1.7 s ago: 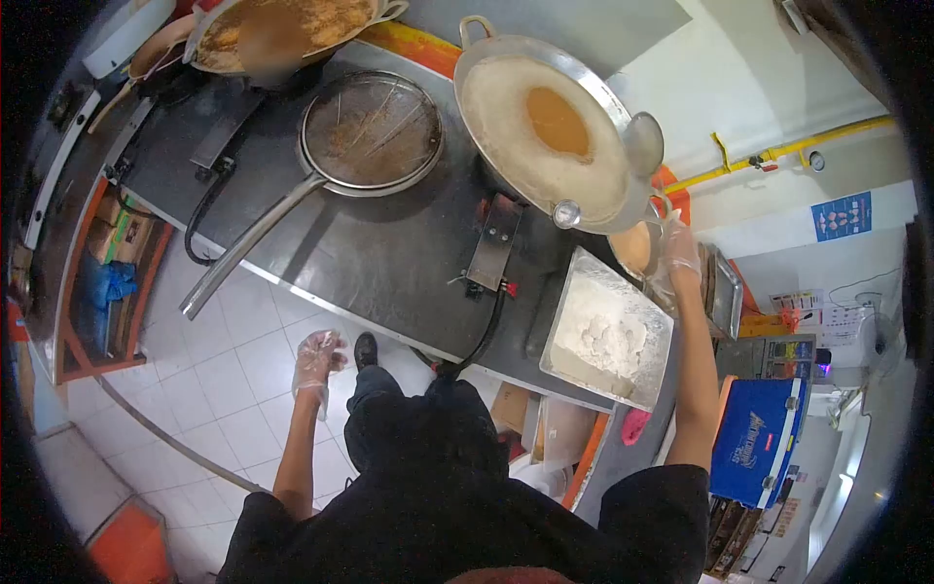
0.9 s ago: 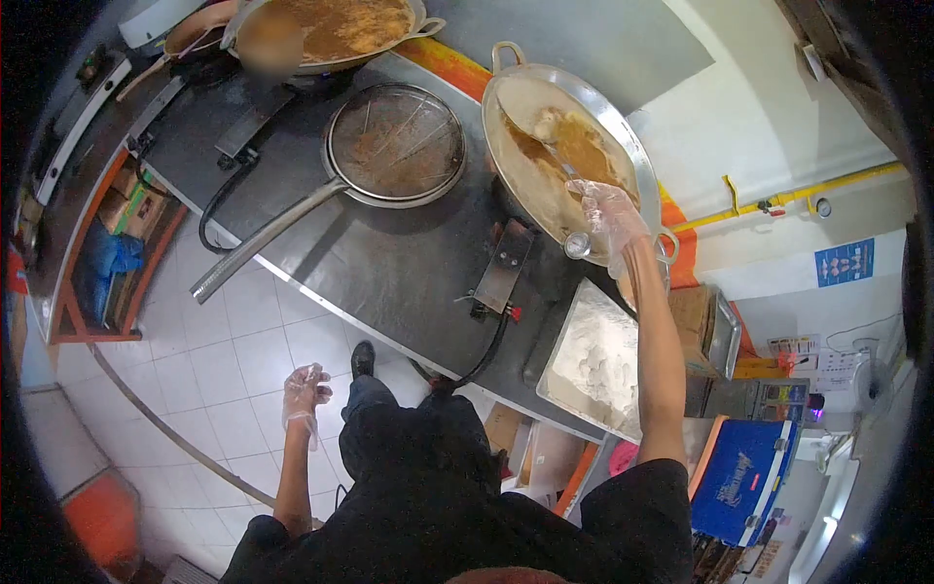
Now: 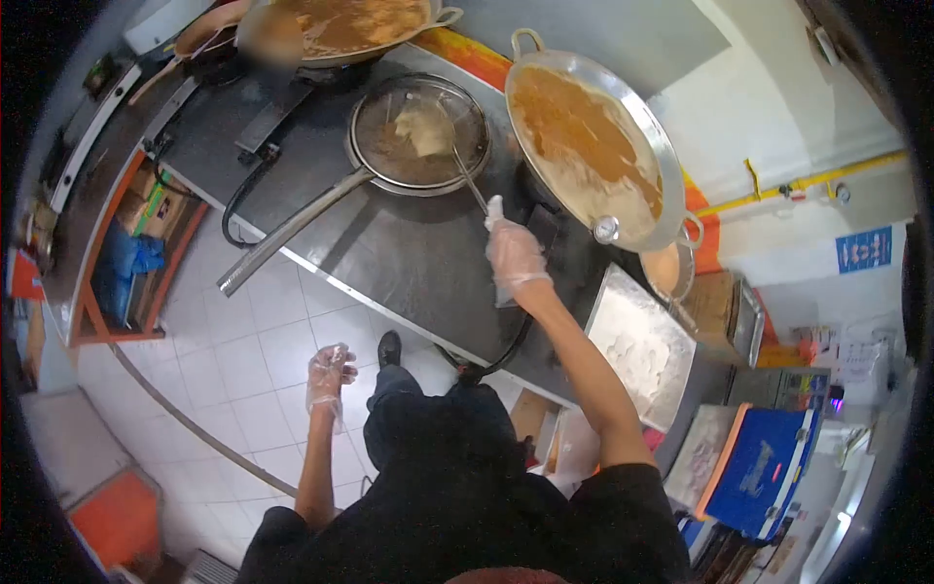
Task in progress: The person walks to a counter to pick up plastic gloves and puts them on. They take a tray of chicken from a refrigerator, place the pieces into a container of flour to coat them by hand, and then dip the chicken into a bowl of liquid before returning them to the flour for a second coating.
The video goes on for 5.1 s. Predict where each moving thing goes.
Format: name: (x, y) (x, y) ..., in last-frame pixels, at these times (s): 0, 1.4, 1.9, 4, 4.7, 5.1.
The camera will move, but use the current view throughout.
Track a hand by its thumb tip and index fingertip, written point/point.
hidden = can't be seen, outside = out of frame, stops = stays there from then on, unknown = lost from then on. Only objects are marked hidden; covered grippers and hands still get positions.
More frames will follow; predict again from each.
left hand: (346, 348)/(346, 349) (589, 338)/(576, 333) (619, 366)/(612, 362) (603, 370)/(596, 370) (620, 369)/(619, 360) (627, 387)/(628, 371)
right hand: (499, 233)/(500, 205) (612, 336)/(615, 330) (611, 340)/(609, 330) (666, 176)/(669, 174) (635, 390)/(645, 383) (632, 404)/(632, 399)

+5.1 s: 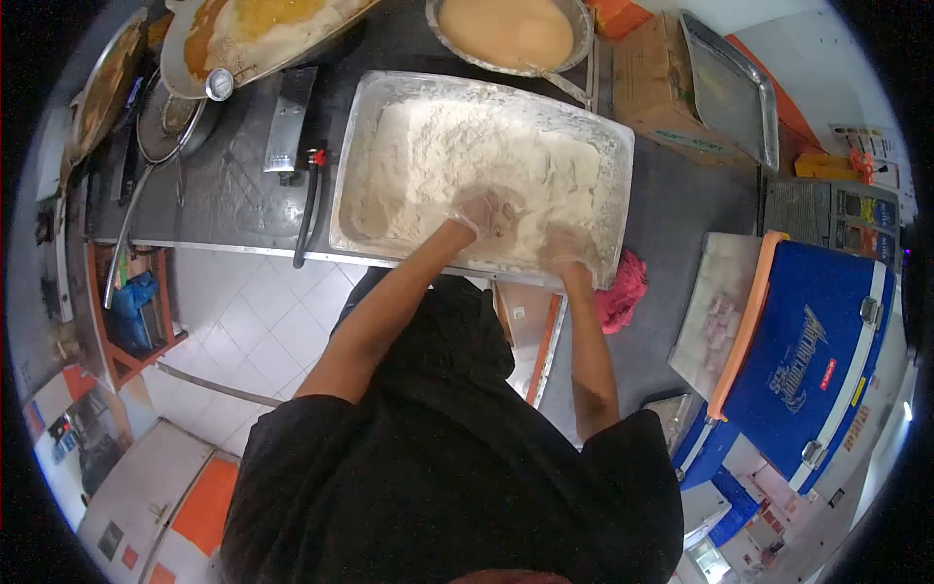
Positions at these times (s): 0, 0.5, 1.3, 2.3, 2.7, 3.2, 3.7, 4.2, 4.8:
flour-coated chicken piece: hidden (523, 201) hidden (496, 208) (337, 52) outside hidden hidden hidden
left hand: (505, 225)/(504, 200) (505, 205)/(500, 202) (487, 214)/(481, 194) (422, 214)/(420, 207) (394, 224)/(392, 220) (399, 220)/(395, 223) (465, 203)/(455, 185) (510, 197)/(512, 193) (487, 184)/(490, 183)
right hand: (544, 248)/(549, 240) (502, 224)/(504, 207) (501, 220)/(503, 202) (487, 211)/(493, 195) (326, 35)/(344, 28) outside (543, 160)/(558, 143) (546, 172)/(546, 157) (500, 201)/(498, 188)

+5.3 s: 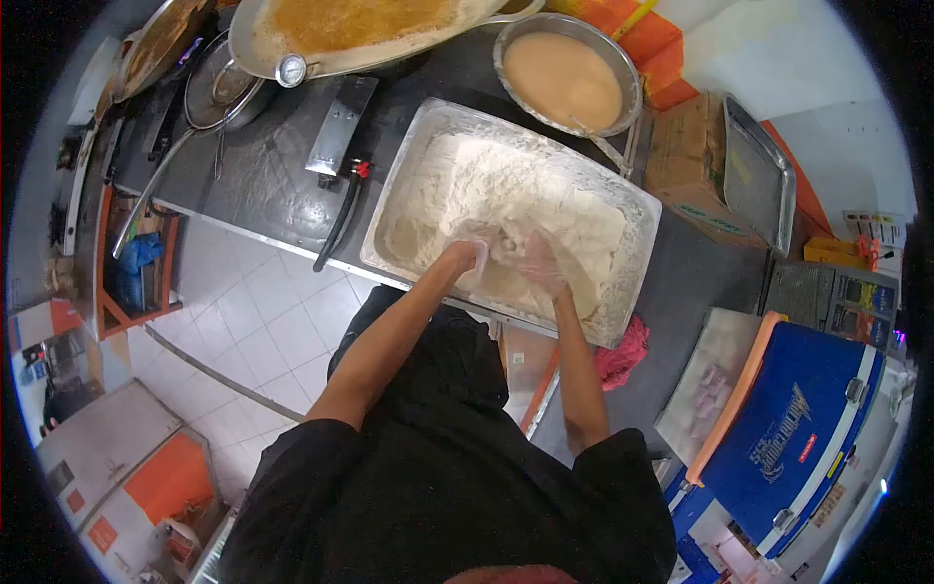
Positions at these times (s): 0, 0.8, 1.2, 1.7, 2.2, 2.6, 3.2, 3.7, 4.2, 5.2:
flour-coated chicken piece: (509, 238) (498, 235) (510, 230) (515, 228) (495, 231) (506, 209) outside hidden hidden hidden
left hand: (495, 229)/(500, 224) (416, 232)/(416, 231) (459, 239)/(454, 239) (475, 232)/(474, 233) (443, 236)/(436, 236) (423, 242)/(419, 243) (426, 244)/(415, 249) (439, 237)/(434, 233) (520, 260)/(510, 220) (460, 294)/(474, 273)
right hand: (501, 253)/(513, 225) (498, 237)/(496, 232) (513, 221)/(516, 213) (510, 235)/(522, 221) (483, 234)/(493, 219) (506, 202)/(522, 185) outside outside (501, 274)/(496, 262) (483, 224)/(475, 234)

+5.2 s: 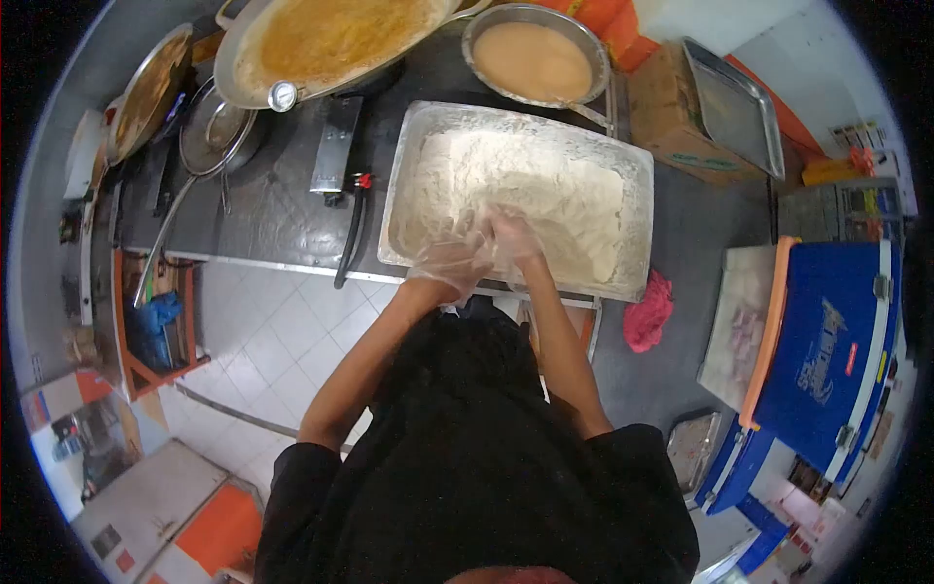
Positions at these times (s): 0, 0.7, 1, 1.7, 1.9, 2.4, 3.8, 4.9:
left hand: (480, 270)/(489, 249) (439, 297)/(460, 267) (444, 249)/(445, 233) (498, 215)/(496, 226) (484, 203)/(486, 213) (493, 183)/(499, 185) (558, 193)/(550, 190) (399, 219)/(379, 233)
right hand: (488, 204)/(483, 217) (516, 206)/(517, 208) (517, 203)/(531, 202) (512, 238)/(522, 224) (506, 243)/(512, 228) (550, 213)/(511, 206) (629, 284)/(623, 267) (645, 262)/(651, 268)

